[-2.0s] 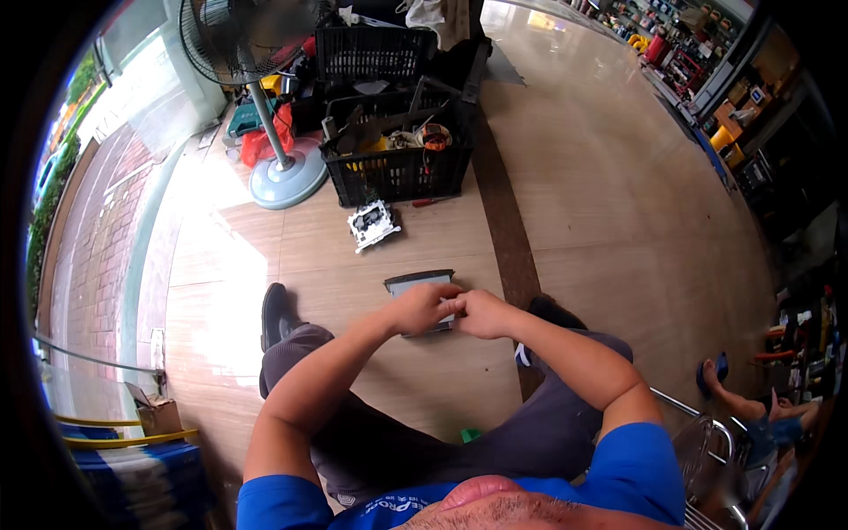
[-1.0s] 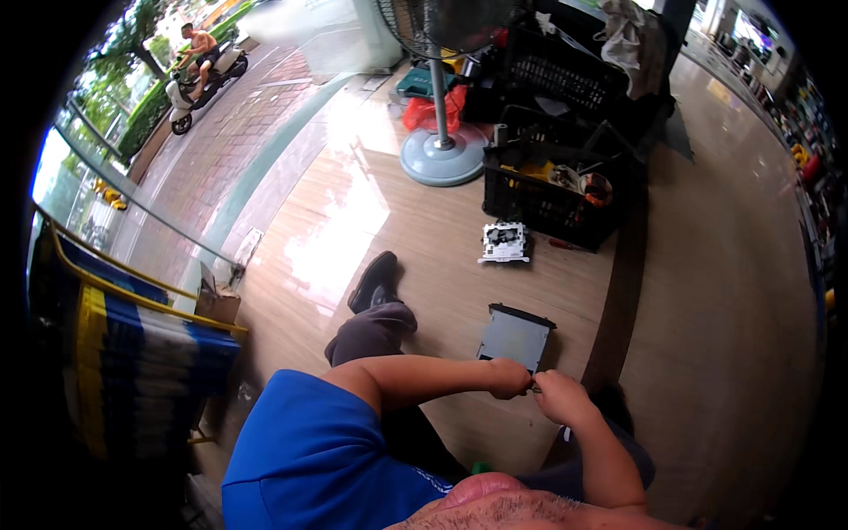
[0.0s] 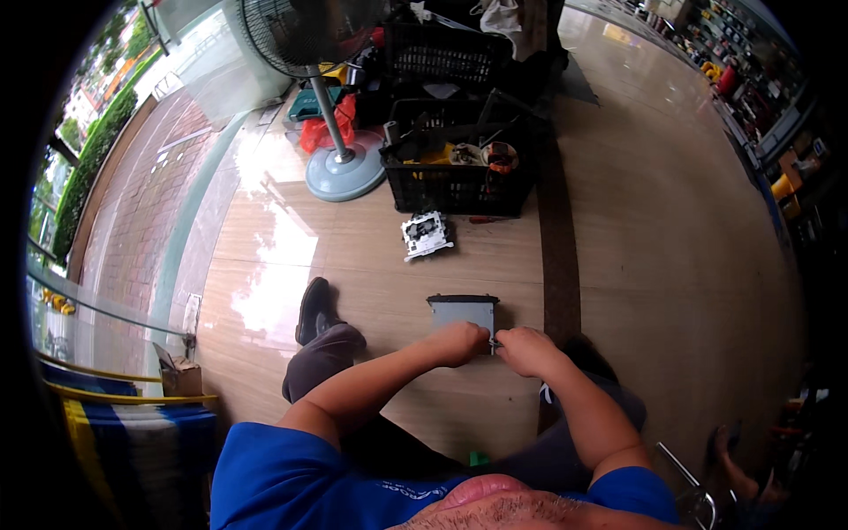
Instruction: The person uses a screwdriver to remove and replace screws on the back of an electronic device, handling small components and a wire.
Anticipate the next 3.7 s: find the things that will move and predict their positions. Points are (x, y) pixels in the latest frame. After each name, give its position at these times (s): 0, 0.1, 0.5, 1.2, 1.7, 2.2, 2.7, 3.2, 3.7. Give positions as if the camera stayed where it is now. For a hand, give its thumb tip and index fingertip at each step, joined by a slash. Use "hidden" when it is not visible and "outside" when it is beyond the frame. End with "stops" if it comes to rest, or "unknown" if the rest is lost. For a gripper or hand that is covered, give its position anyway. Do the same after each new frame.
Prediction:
small green-handled screwdriver: (494, 343) (495, 342) (485, 346) (488, 336) (492, 320) (497, 303) (476, 320) (472, 324) (477, 344)
left hand: (481, 350)/(476, 348) (483, 345)/(476, 342) (472, 349)/(469, 349) (446, 479)/(442, 473) (435, 505)/(450, 504) (413, 492)/(415, 491) (434, 519)/(439, 509) (475, 519)/(475, 511) (479, 372)/(484, 354)
right hand: (499, 354)/(505, 348) (499, 351)/(506, 346) (494, 359)/(498, 356) (515, 352)/(509, 348) (516, 339)/(511, 336) (510, 333)/(504, 327) (493, 330)/(482, 321) (484, 343)/(475, 331) (495, 371)/(486, 367)

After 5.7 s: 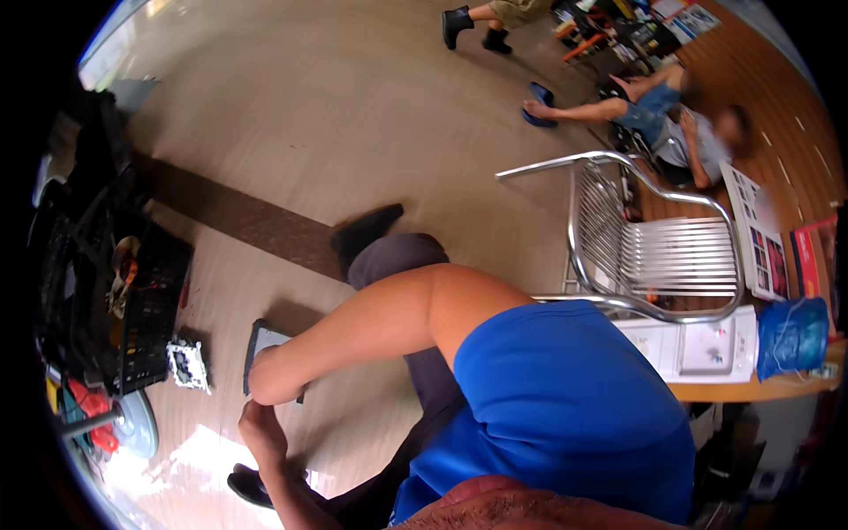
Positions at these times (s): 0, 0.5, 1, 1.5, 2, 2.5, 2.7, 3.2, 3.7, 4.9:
left hand: (267, 397)/(270, 401) (238, 396)/(239, 395) (237, 398)/(241, 399) (246, 396)/(249, 398) (252, 396)/(253, 397) (254, 395)/(256, 391) (249, 396)/(250, 391) (253, 396)/(256, 394) (255, 396)/(257, 393) (265, 395)/(264, 387)
right hand: (288, 388)/(285, 388) (269, 378)/(267, 374) (274, 374)/(270, 373) (285, 371)/(278, 374) (285, 373)/(278, 375) (267, 384)/(264, 381) (260, 377)/(260, 376) (267, 382)/(266, 381) stops

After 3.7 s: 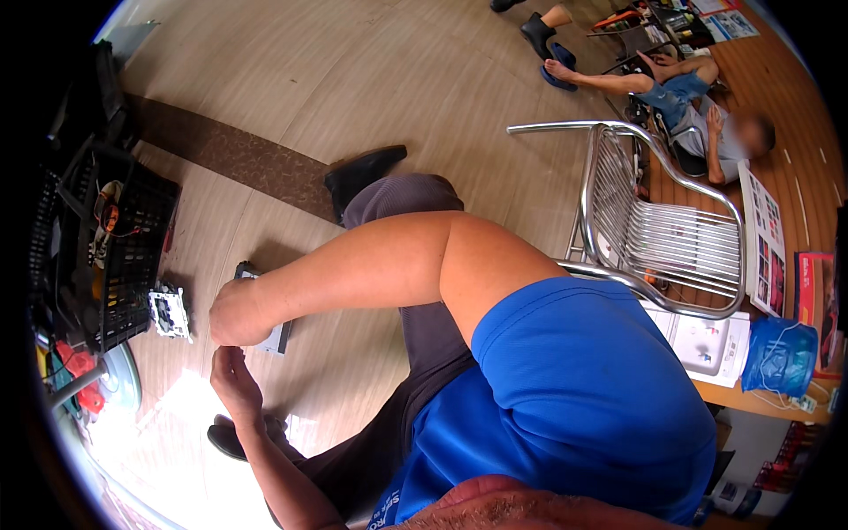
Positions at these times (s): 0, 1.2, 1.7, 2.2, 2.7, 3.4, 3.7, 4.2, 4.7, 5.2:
left hand: (232, 348)/(235, 345) (244, 346)/(243, 338) (235, 345)/(238, 345) (239, 346)/(240, 342) (236, 350)/(237, 346) (238, 349)/(239, 345) (230, 349)/(230, 342) (211, 358)/(212, 354) (184, 362)/(191, 358) (195, 353)/(206, 349)

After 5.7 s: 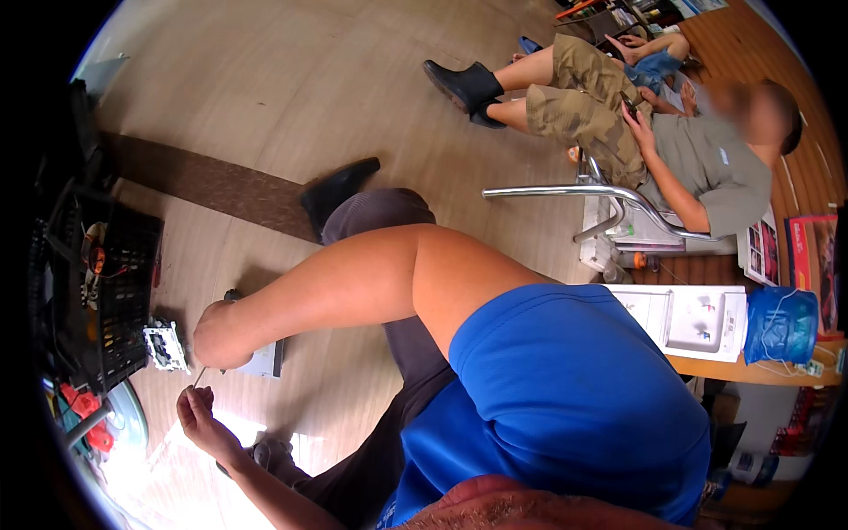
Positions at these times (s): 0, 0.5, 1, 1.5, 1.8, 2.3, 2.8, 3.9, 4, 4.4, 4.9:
small green-handled screwdriver: (204, 370) (206, 366) (207, 366) (215, 366) (214, 367) (216, 366) (221, 372) (219, 372) (218, 372) (209, 371) (204, 368)
left hand: (187, 391)/(193, 385) (186, 393)/(193, 388) (182, 395)/(188, 390) (203, 387)/(207, 382) (198, 393)/(204, 390) (201, 391)/(206, 388) (216, 386)/(217, 382) (215, 390)/(216, 392) (212, 392)/(213, 393) (193, 395)/(198, 396) (188, 397)/(192, 395)

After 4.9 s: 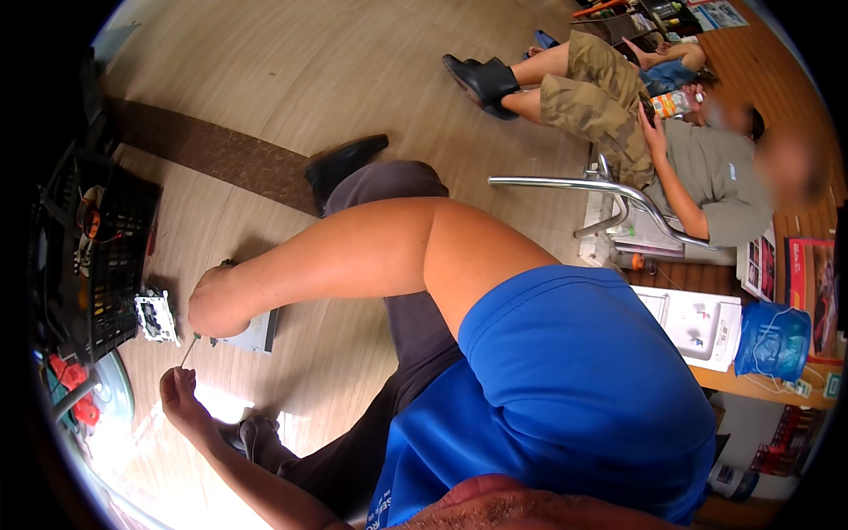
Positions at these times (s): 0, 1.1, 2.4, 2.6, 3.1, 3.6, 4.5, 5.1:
small green-handled screwdriver: (195, 339) (212, 328) (184, 306) (180, 301) (178, 295) (181, 298) (200, 321) (194, 318)
left hand: (176, 369)/(180, 367) (199, 351)/(201, 353) (184, 349)/(187, 345) (185, 349)/(187, 345) (189, 345)/(191, 339) (189, 338)/(190, 340) (196, 340)/(196, 347) (192, 341)/(191, 349)
right hand: (224, 323)/(223, 322) (223, 322)/(223, 310) (189, 302)/(184, 296) (183, 297)/(179, 292) (172, 286)/(171, 280) (171, 286)/(182, 283) (206, 323)/(203, 310) (199, 320)/(196, 311)

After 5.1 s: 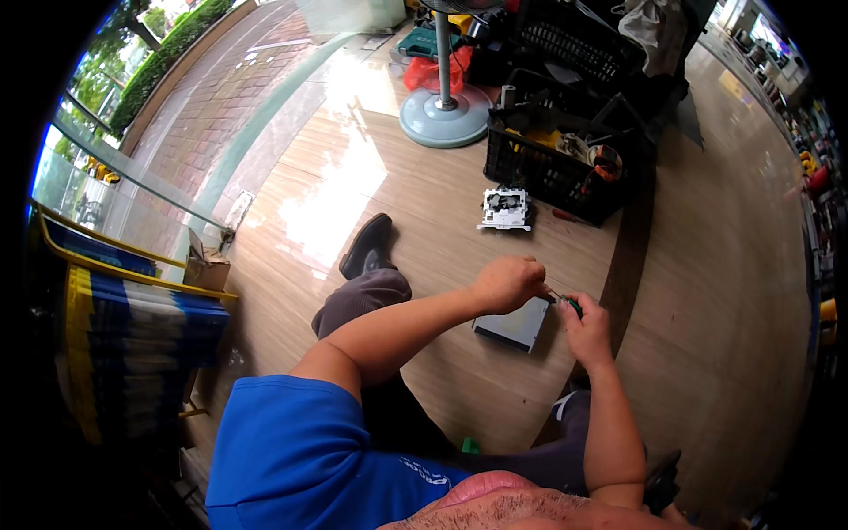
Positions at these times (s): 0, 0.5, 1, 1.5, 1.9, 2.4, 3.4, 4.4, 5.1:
left hand: (545, 290)/(534, 283) (538, 272)/(528, 268) (539, 280)/(530, 275) (540, 293)/(534, 284) (543, 308)/(537, 300) (542, 292)/(534, 287) (536, 282)/(532, 279) (545, 290)/(538, 290) (547, 300)/(542, 295)

